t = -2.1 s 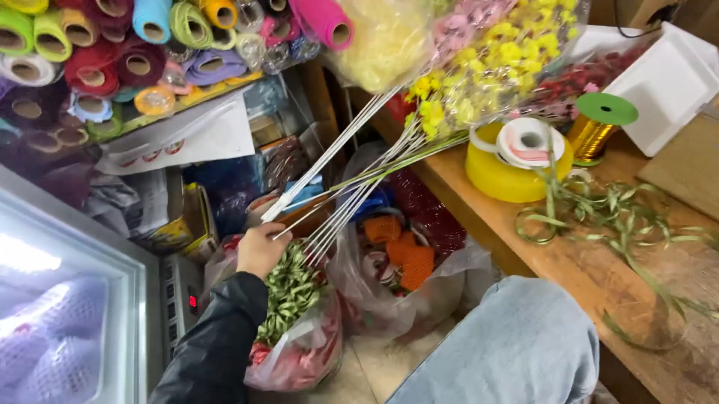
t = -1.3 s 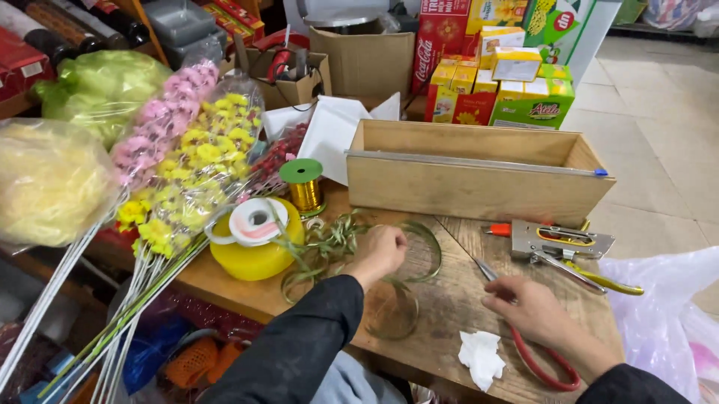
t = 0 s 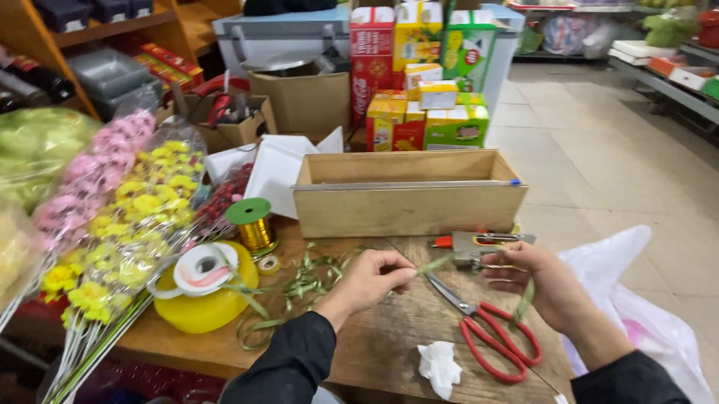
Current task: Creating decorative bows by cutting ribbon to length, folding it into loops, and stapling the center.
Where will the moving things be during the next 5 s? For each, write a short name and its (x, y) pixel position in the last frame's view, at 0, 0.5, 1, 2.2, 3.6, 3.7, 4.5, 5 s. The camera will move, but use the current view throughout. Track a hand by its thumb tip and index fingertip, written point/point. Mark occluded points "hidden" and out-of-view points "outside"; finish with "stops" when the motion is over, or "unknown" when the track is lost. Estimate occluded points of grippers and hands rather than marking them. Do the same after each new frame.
green satin ribbon: (452, 260) (494, 273) (506, 252) (448, 260) (446, 249) (443, 249) (449, 250) (588, 235)
white ribbon spool: (206, 267) (206, 267) (206, 267) (206, 267) (206, 267) (206, 267) (206, 267) (255, 287)
left hand: (414, 273)/(414, 280) (467, 282)/(467, 279) (472, 284)/(472, 279) (444, 268)/(441, 266) (440, 272)/(445, 251) (443, 268)/(446, 245) (447, 270)/(454, 245) (349, 259)/(358, 242)
right hand: (499, 256)/(495, 256) (491, 268)/(480, 260) (504, 238)/(487, 248) (453, 261)/(453, 262) (457, 252)/(448, 255) (454, 258)/(444, 259) (448, 260)/(446, 262) (652, 227)/(650, 229)

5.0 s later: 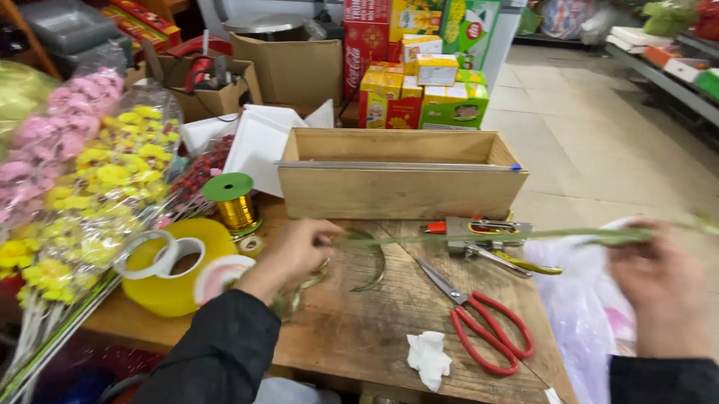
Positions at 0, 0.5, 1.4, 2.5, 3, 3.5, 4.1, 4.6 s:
green satin ribbon: (595, 236) (553, 258) (470, 221) (453, 241) (429, 251) (416, 256) (427, 247) (425, 246)
white ribbon spool: (222, 281) (281, 297) stops
left hand: (331, 250)/(342, 232) (202, 96)/(214, 94) (403, 232)/(402, 248) (383, 251)/(381, 243) (397, 251)/(403, 241) (393, 244)/(403, 230) (402, 232)/(391, 220) (341, 271)/(352, 267)
right hand: (657, 226)/(655, 229) (615, 221)/(611, 219) (476, 208)/(478, 215) (457, 235)/(452, 239) (428, 251)/(432, 249) (411, 264)/(416, 267) (419, 249)/(410, 240) (425, 250)/(435, 257)

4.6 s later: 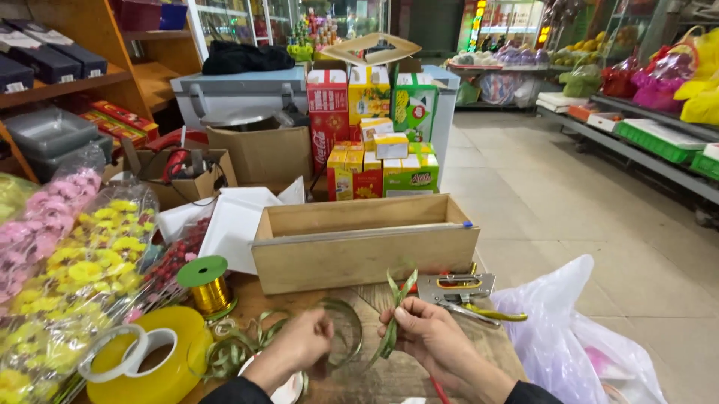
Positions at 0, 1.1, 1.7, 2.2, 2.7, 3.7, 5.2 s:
green satin ribbon: (395, 309) (398, 311) (394, 312) (389, 317) (413, 310) (451, 310) (404, 311)
left hand: (320, 344)/(330, 338) (372, 329)/(377, 299) (381, 333)/(387, 298) (378, 338)/(384, 301) (367, 331)/(371, 300) (352, 334)/(365, 322) (379, 327)/(386, 297)
right hand: (395, 312)/(404, 318) (391, 319)/(386, 313) (389, 316)/(390, 315) (387, 326)/(384, 314) (406, 320)/(405, 316) (447, 320)/(442, 317) (397, 314)/(390, 309)

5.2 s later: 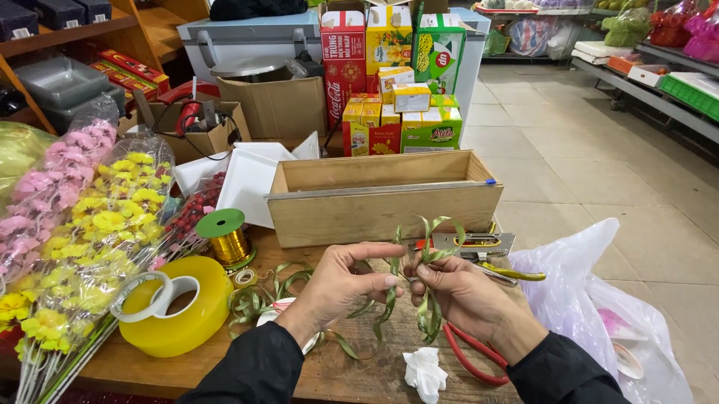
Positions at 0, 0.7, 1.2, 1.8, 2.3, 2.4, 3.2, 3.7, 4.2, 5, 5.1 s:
green satin ribbon: (425, 267) (415, 268) (440, 254) (444, 256) (463, 243) (463, 244) (429, 274) (425, 275) (426, 279) (440, 267) (439, 267)
left hand: (399, 282)/(406, 252) (405, 282)/(411, 249) (400, 291)/(392, 235) (400, 265)/(408, 317) (389, 275)/(395, 312) (389, 275)/(394, 312) (391, 274)/(390, 263) (356, 284)/(373, 267) (373, 279)/(386, 278) (382, 279)/(381, 255) (391, 286)/(391, 258)
right hand: (417, 270)/(409, 265) (409, 270)/(402, 266) (434, 251)/(429, 239) (436, 254)/(435, 246) (454, 244)/(456, 236) (455, 245)/(458, 236) (423, 274)/(419, 262) (417, 284)/(414, 273) (415, 286)/(411, 274) (429, 266)/(425, 257) (428, 268)/(424, 256)

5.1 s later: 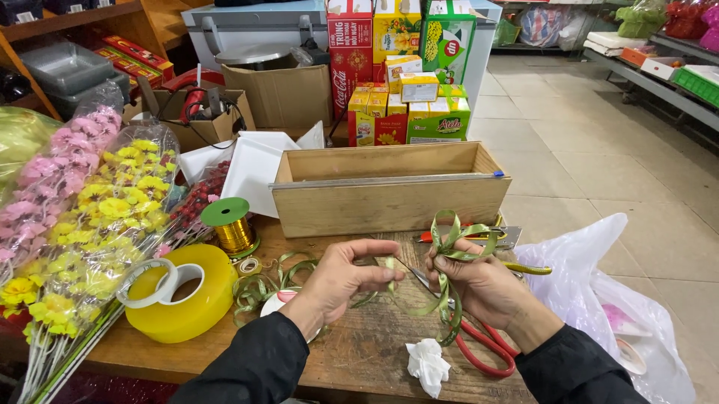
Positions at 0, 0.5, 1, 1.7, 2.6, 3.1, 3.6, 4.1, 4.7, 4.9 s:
green satin ribbon: (445, 258) (434, 264) (462, 234) (431, 268) (461, 252) (448, 259) (437, 264) (423, 271) stops
left hand: (396, 276)/(397, 248) (395, 267)/(397, 243) (355, 252)/(350, 239) (370, 242)/(370, 225) (326, 230)/(322, 217) (378, 248)/(379, 237) (395, 270)/(395, 247) (409, 279)/(411, 248) (410, 281)/(415, 246) (409, 281)/(415, 244)
right hand: (433, 258)/(430, 247) (423, 264)/(419, 255) (455, 235)/(451, 229) (428, 270)/(423, 263) (455, 247)/(457, 248) (446, 252)/(444, 255) (431, 264)/(426, 254) (417, 270)/(411, 256) stops

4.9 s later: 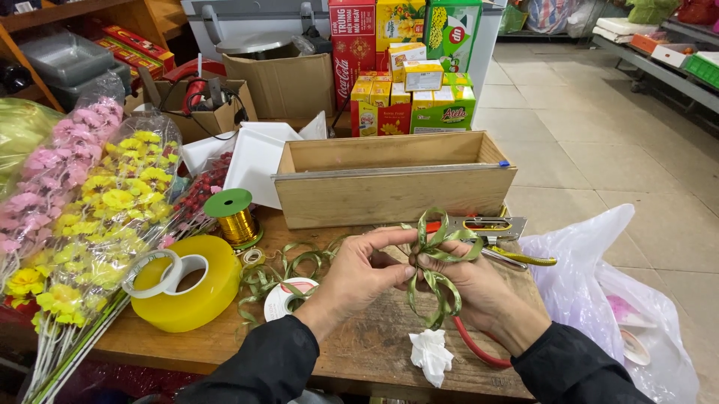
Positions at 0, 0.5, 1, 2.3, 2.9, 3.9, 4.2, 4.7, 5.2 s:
green satin ribbon: (427, 260) (439, 275) (459, 258) (428, 263) (451, 241) (469, 244) (444, 257) (441, 262) (432, 267)
left hand: (413, 273)/(420, 236) (401, 249)/(414, 238) (392, 265)/(399, 246) (410, 271)/(415, 226) (403, 268)/(408, 236) (348, 212)/(355, 206) (387, 246)/(366, 236) (401, 266)/(403, 242) (418, 276)/(420, 235)
right hand: (416, 260)/(414, 252) (438, 273)/(425, 273) (443, 260)/(441, 245) (411, 261)/(411, 248) (450, 236)/(451, 218) (453, 236)/(458, 226) (427, 256)/(428, 244) (421, 259)/(422, 247) (416, 261)/(413, 247)

